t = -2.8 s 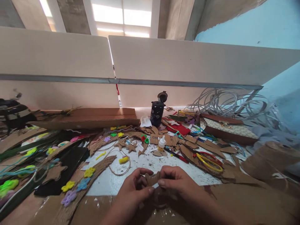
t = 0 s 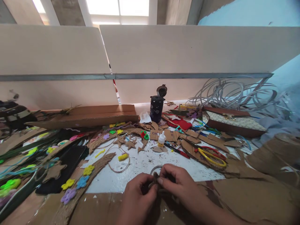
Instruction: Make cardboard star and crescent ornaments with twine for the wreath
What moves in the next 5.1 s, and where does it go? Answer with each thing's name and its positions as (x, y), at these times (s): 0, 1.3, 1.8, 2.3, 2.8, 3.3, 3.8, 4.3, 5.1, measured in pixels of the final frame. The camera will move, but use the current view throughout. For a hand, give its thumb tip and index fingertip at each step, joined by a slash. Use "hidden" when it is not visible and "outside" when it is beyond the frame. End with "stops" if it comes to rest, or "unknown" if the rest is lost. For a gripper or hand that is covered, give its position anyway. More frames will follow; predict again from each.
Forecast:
cardboard star: (155, 180) (154, 178) (154, 179) (154, 180) (154, 174) (152, 172) (155, 173) stops
short white tape strip: hidden (157, 183) (157, 186) (156, 185) (156, 174) (155, 173) (158, 173) stops
left hand: (158, 184)/(161, 185) (157, 179)/(158, 185) (158, 180)/(158, 184) (157, 178)/(154, 185) (163, 181)/(159, 183) (158, 182)/(155, 183) (160, 182)/(157, 185) (159, 183)/(155, 188) (159, 183)/(154, 188)
right hand: (159, 180)/(163, 184) (160, 180)/(160, 178) (159, 182)/(159, 178) (159, 187)/(158, 179) (160, 176)/(162, 171) (158, 177)/(158, 180) (159, 179)/(162, 182) (161, 179)/(162, 182) (161, 181)/(161, 184)

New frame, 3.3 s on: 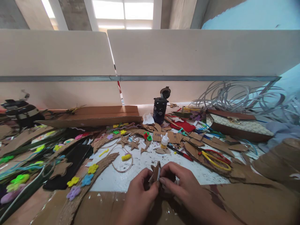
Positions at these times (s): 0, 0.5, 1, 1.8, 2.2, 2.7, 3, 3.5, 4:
left hand: (161, 183)/(158, 184) (163, 183)/(160, 186) (162, 184)/(158, 188) (162, 184)/(157, 189) (161, 185)/(158, 190) (162, 183)/(159, 191) (162, 185)/(159, 191) (163, 184)/(160, 193) (163, 184)/(159, 190)
right hand: (162, 178)/(162, 181) (163, 180)/(165, 183) (165, 180)/(166, 183) (165, 182)/(165, 185) (165, 183)/(165, 185) (167, 184)/(166, 186) stops

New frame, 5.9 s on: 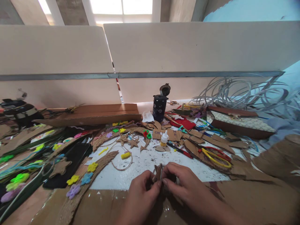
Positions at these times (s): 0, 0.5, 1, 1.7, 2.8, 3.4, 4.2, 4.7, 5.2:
right hand: (166, 182)/(165, 184) (166, 182)/(164, 185) (166, 182)/(164, 185) (167, 184)/(165, 186) (166, 184)/(164, 184) (167, 185)/(164, 184) (168, 183)/(164, 182) (168, 183)/(165, 185) (170, 174)/(169, 175)

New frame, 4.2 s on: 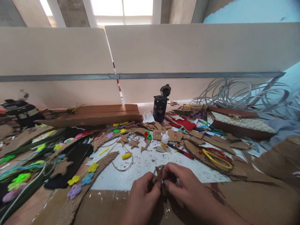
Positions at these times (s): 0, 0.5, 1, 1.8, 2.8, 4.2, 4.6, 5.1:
cardboard star: (159, 176) (159, 176) (159, 176) (164, 180) (166, 181) (141, 160) (142, 159) (150, 165)
jute twine strand: hidden hidden hidden hidden hidden (201, 211) (163, 205) (160, 193)
left hand: (161, 182)/(158, 189) (161, 182)/(158, 190) (160, 180)/(157, 187) (166, 181)/(164, 188) (169, 184)/(166, 189) (140, 160)/(135, 157) (144, 161)/(137, 158) (152, 168)/(146, 159)
right hand: (169, 184)/(164, 183) (169, 184)/(166, 185) (171, 175)/(169, 176) (165, 166)/(165, 170) (165, 167)/(168, 173) outside (170, 197)/(165, 196) (158, 174)/(158, 173)

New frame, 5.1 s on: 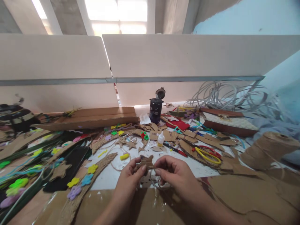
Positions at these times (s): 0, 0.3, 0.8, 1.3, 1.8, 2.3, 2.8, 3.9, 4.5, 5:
cardboard star: (147, 164) (148, 165) (149, 166) (149, 166) (150, 166) (150, 167) (152, 168) (151, 169) (153, 172) (153, 174)
jute twine strand: (156, 187) (155, 189) (155, 190) (155, 190) (155, 190) (155, 190) (156, 191) (159, 191) (159, 196) (160, 196)
left hand: (148, 166)/(143, 159) (152, 167)/(149, 161) (150, 167)/(151, 162) (151, 166)/(151, 167) (151, 167)/(151, 167) (148, 165)/(147, 168) (150, 166)/(150, 167) (152, 168)/(151, 171) (154, 172)/(151, 175) (152, 171)/(150, 177)
right hand: (154, 171)/(154, 171) (152, 167)/(154, 173) (155, 170)/(155, 175) (155, 172)/(155, 176) (155, 172)/(154, 175) (157, 171)/(157, 166) (150, 174)/(152, 171) (154, 171)/(154, 176) (153, 177)/(157, 181) (154, 179)/(157, 182)

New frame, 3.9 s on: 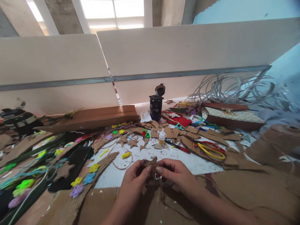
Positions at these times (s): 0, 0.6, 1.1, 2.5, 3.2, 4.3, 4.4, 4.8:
cardboard star: (152, 167) (154, 170) (155, 172) (155, 169) (154, 170) (157, 170) stops
left hand: (153, 166)/(152, 169) (155, 170)/(153, 173) (154, 169)/(152, 175) (154, 178)/(153, 178) (155, 172)/(152, 174) (153, 168)/(153, 174) (156, 172)/(154, 175) (157, 177)/(154, 177)
right hand: (155, 169)/(156, 174) (155, 175)/(159, 179) (155, 177)/(159, 180) (158, 170)/(157, 171) (156, 171)/(157, 173) (157, 173)/(161, 177) (157, 173)/(160, 176) (158, 174)/(161, 178)

